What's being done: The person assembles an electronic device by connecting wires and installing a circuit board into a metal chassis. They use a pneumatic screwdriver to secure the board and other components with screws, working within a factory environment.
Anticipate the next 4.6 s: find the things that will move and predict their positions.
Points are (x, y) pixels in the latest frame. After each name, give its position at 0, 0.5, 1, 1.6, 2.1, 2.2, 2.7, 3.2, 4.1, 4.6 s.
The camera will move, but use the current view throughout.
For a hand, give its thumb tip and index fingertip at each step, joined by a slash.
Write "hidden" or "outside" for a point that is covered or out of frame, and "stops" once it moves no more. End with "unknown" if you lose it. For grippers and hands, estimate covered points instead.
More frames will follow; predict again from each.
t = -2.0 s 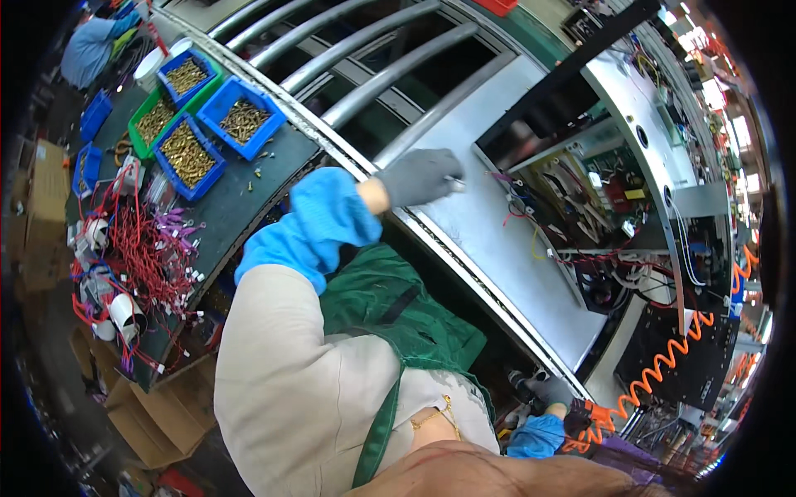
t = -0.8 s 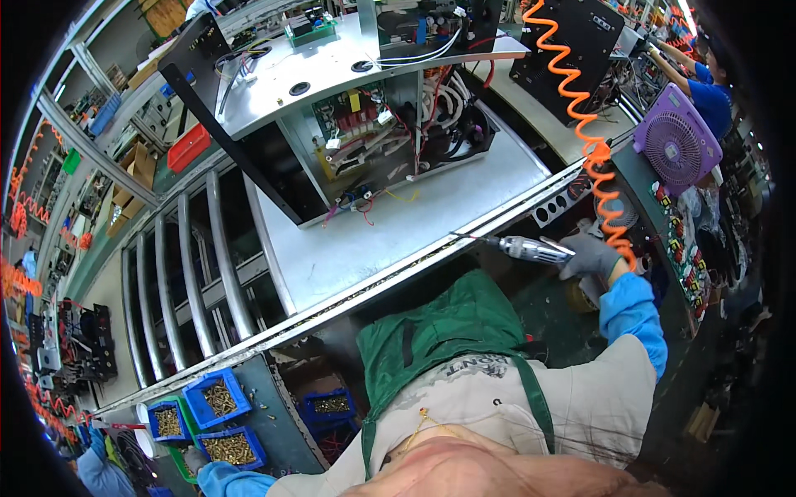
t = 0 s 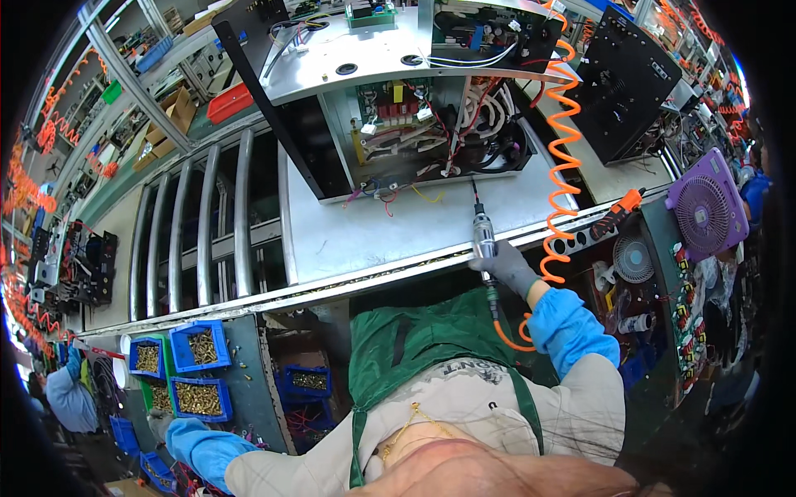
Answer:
silver pneumatic screwdriver with orange coiled hose: (484, 242) (495, 263) (453, 262) (460, 263) (471, 205) (472, 199) (468, 191) (467, 188) (458, 189) (456, 188)
left hand: (152, 408)/(151, 418) (176, 288)/(174, 279) (371, 175)/(382, 185) (387, 174)/(397, 177) (413, 122)/(421, 131) (413, 116)/(419, 123) (407, 111)/(414, 116) (405, 109)/(414, 115) (419, 124)/(419, 118) (417, 131)/(415, 121)
right hand: (476, 266)/(489, 255) (511, 279)/(484, 265) (465, 298)/(453, 234) (477, 292)/(457, 234) (474, 229)/(477, 177) (472, 220)/(477, 168) (462, 213)/(477, 157) (493, 193)/(464, 172) (487, 182)/(451, 186) (479, 179)/(448, 181)

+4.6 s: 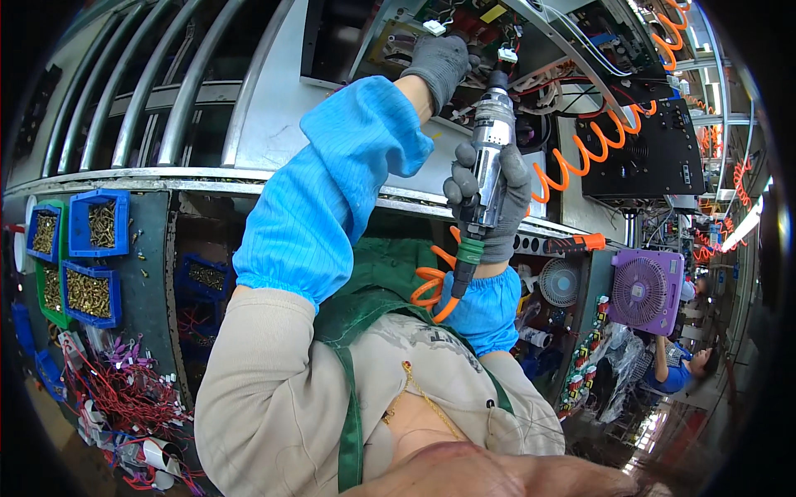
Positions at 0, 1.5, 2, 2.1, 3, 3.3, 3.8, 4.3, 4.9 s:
silver pneumatic screwdriver with orange coiled hose: (490, 147) (470, 210) (476, 211) (473, 208) (487, 155) (479, 155) (483, 163) (467, 208) (471, 209)
left hand: (455, 62)/(460, 51) (437, 63)/(444, 80) (464, 66)/(456, 85) (462, 67)/(455, 84) (458, 31)/(465, 54) (458, 30)/(462, 54) (459, 60)/(466, 71) (437, 75)/(442, 79) (450, 70)/(452, 89)
right hand: (522, 155)/(483, 133) (480, 249)/(478, 176) (500, 251)/(479, 183) (493, 251)/(480, 181) (493, 180)/(497, 134) (502, 167)/(475, 138) (508, 179)/(481, 144) (477, 238)/(476, 176) (482, 240)/(478, 176)

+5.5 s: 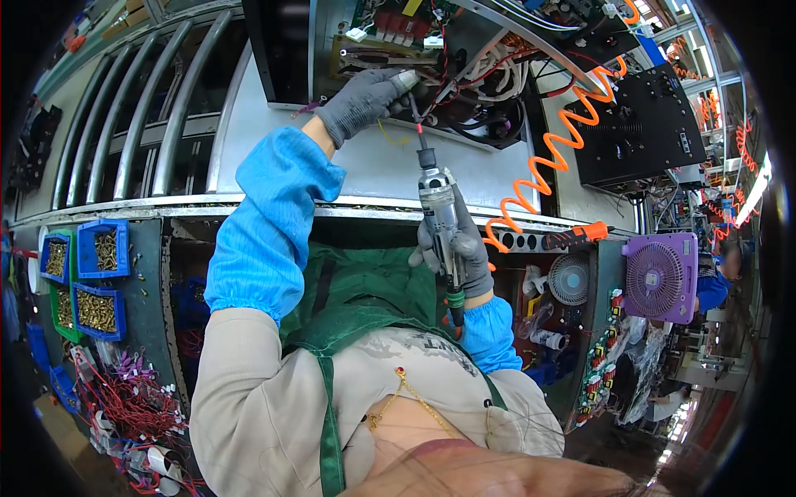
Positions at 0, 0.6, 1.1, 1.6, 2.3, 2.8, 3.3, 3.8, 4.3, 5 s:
silver pneumatic screwdriver with orange coiled hose: (439, 209) (442, 184) (444, 159) (412, 154) (411, 155) (395, 208) (402, 217) (404, 187) (376, 163) (350, 150)
small brass screw: hidden hidden hidden hidden hidden (355, 81) (353, 96) (379, 50) hidden hidden
left hand: (411, 68)/(416, 91) (433, 65)/(432, 70) (426, 60)/(427, 66) (378, 96)/(382, 91) (342, 91)/(350, 93) (343, 76)/(358, 84) (353, 79)/(362, 92) (360, 57)/(354, 56) (357, 57)/(354, 54) (363, 51)/(349, 46)
right hand: (452, 238)/(446, 174) (449, 213)/(456, 152) (445, 175)/(453, 122) (431, 140)/(422, 117) (424, 144)/(409, 132) (394, 239)/(408, 167) (419, 250)/(406, 178) (414, 220)/(413, 149) (383, 174)/(389, 117) (364, 149)/(378, 106)

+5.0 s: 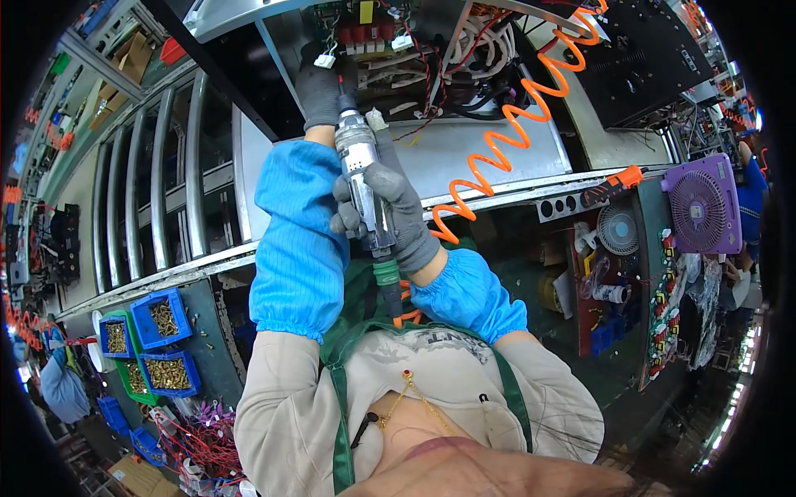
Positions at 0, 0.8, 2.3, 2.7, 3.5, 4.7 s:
silver pneumatic screwdriver with orange coiled hose: (362, 174) (353, 171) (356, 179) (340, 176) (353, 171) (427, 225)
left hand: (346, 66)/(332, 64) (350, 59)/(336, 57) (367, 85)/(365, 75) (374, 80)/(366, 71) (376, 86)/(369, 82) (367, 66)/(370, 70)
right hand: (373, 172)/(376, 121) (358, 166)/(367, 116) (357, 182)/(376, 126) (349, 182)/(362, 128) (357, 164)/(355, 135) (439, 241)/(412, 219)

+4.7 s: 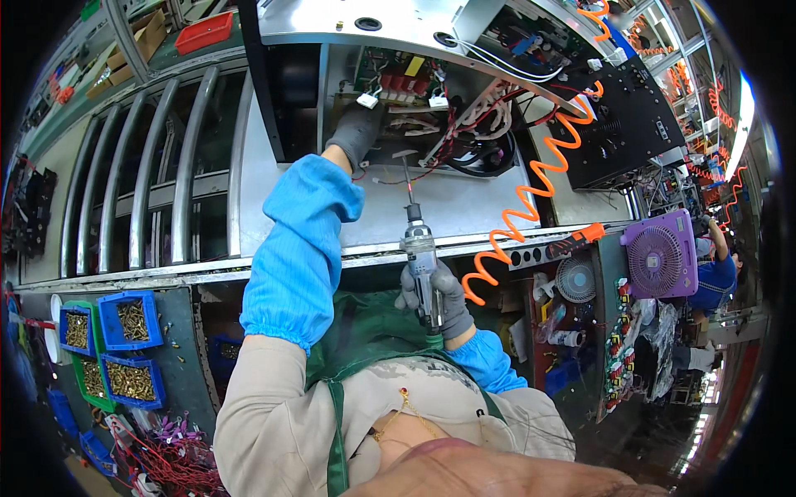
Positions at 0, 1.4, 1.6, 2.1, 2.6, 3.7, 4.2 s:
silver pneumatic screwdriver with orange coiled hose: (422, 263) (416, 276) (412, 275) (418, 268) (418, 271) (402, 255) (388, 223)
small brass screw: hidden (365, 188) (358, 187) (376, 174) (378, 180) (349, 162) hidden
left hand: (381, 108)/(380, 112) (362, 178)/(372, 188) (350, 178)/(357, 183) (331, 157)/(328, 152) (309, 164)/(311, 157) (339, 164)/(339, 153) (344, 148)/(339, 141)
right hand: (433, 278)/(406, 257) (424, 299)/(415, 248) (422, 297)/(411, 245) (425, 289)/(419, 235) (426, 293)/(421, 240) (414, 276)/(400, 223) (399, 237)/(390, 194)

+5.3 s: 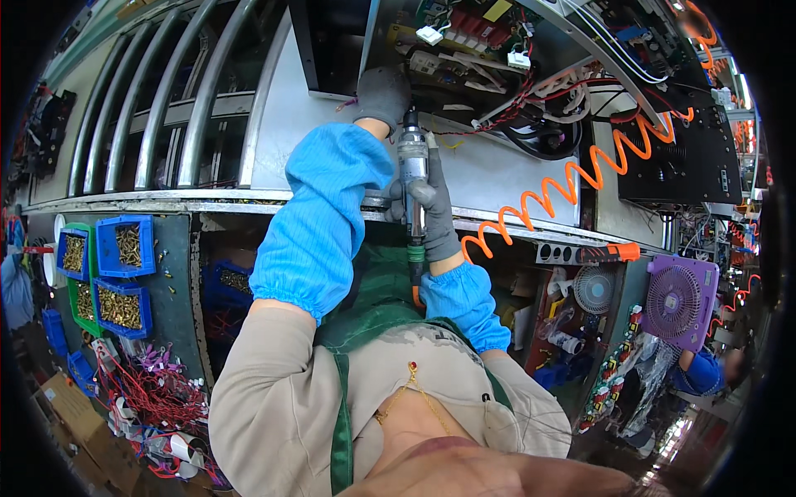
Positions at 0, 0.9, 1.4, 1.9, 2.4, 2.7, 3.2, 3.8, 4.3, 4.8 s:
silver pneumatic screwdriver with orange coiled hose: (413, 171) (423, 172) (392, 167) (394, 164) (395, 165) (415, 217) (442, 241) (443, 242) (444, 246) (453, 248)
left hand: (401, 78)/(396, 80) (403, 72)/(395, 84) (399, 73)/(392, 80) (401, 66)/(398, 64) (396, 72)/(394, 66) (355, 124)/(363, 113) (405, 120)/(414, 123) (402, 121)/(413, 122) (407, 120)/(416, 123) (417, 125)/(424, 125)
right hand: (412, 189)/(426, 141) (432, 187)/(434, 137) (379, 174)/(417, 130) (383, 170)/(415, 130) (385, 172)/(415, 130) (410, 245)/(426, 182) (439, 270)/(451, 205) (440, 276)/(451, 211) (442, 278)/(453, 213) (455, 281)/(437, 241)

